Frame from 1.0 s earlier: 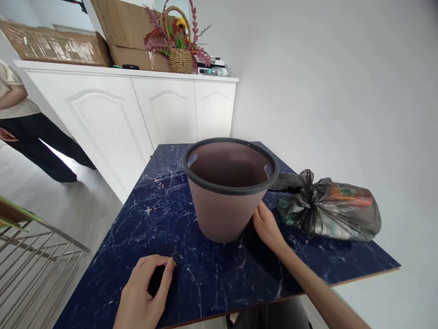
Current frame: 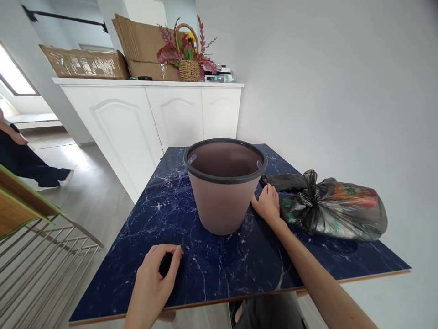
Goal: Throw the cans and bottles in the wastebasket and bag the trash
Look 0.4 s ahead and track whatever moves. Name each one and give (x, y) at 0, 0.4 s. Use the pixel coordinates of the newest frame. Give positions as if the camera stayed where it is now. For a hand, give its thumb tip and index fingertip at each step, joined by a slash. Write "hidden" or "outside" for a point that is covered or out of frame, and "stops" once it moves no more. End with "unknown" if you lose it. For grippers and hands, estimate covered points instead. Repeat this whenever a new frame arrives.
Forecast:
right hand: (253, 193)/(266, 185) (247, 213)/(255, 196)

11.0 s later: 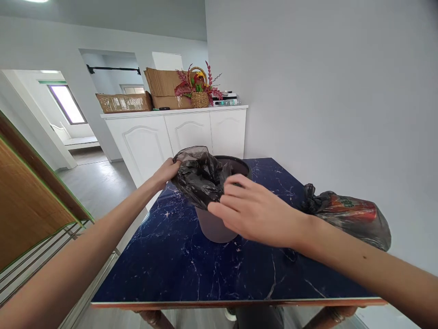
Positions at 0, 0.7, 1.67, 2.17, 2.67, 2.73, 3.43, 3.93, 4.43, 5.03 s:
mauve wastebasket: (218, 212) (218, 212) (218, 212) (218, 212) (227, 208) (231, 203) (275, 181) (281, 177) stops
empty black bin liner: (204, 176) (212, 188) (223, 187) (223, 188) (224, 184) (230, 180) (278, 161) (286, 163) stops
left hand: (188, 162)/(183, 166) (187, 153)/(189, 151) unknown
right hand: (219, 210)/(218, 214) (227, 200)/(216, 183) (248, 158)/(247, 157) (255, 159)/(254, 153) (222, 199)/(234, 187) (224, 194)/(238, 184) (275, 169)/(281, 149) (286, 194)/(305, 169) (233, 226)/(229, 209) (225, 209)/(221, 202)

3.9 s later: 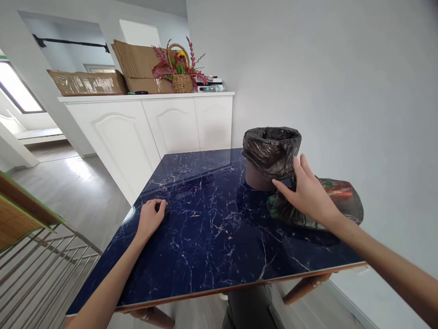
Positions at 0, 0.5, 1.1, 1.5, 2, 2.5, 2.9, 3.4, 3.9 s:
left hand: (165, 201)/(165, 205) (188, 201)/(183, 196) (198, 197)/(194, 192) stops
right hand: (274, 180)/(291, 154) (222, 216)/(217, 200) (214, 201)/(209, 193) stops

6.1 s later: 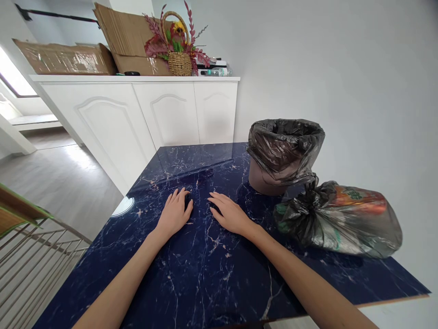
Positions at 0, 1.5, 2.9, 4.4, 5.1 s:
tied trash bag of cans and bottles: (339, 219) (339, 219) (339, 219) (329, 222) (248, 229)
right hand: (211, 210)/(205, 199) (211, 209)/(206, 199) (213, 223)/(206, 208) (301, 219)/(304, 216) (226, 230)/(227, 228)

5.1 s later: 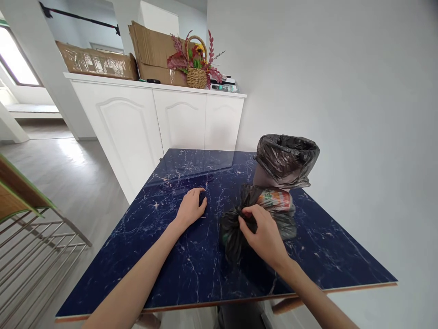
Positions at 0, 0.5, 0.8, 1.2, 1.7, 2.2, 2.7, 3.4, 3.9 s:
tied trash bag of cans and bottles: (260, 218) (229, 194) (231, 191) (234, 192) (231, 189) (225, 188) stops
left hand: (205, 198)/(206, 191) (207, 190)/(208, 189) (215, 193)/(217, 191) (217, 204)/(221, 193) (207, 196)/(211, 190) (188, 187)/(188, 184) (197, 188)/(197, 180) (187, 187)/(189, 176) (204, 193)/(208, 200)
right hand: (242, 217)/(242, 216) (223, 200)/(222, 196) (232, 196)/(232, 189) (236, 193)/(235, 194) (231, 198)/(233, 198) (240, 193)/(241, 195) (230, 198)/(229, 191) (237, 195)/(241, 187) (240, 195)/(240, 180)

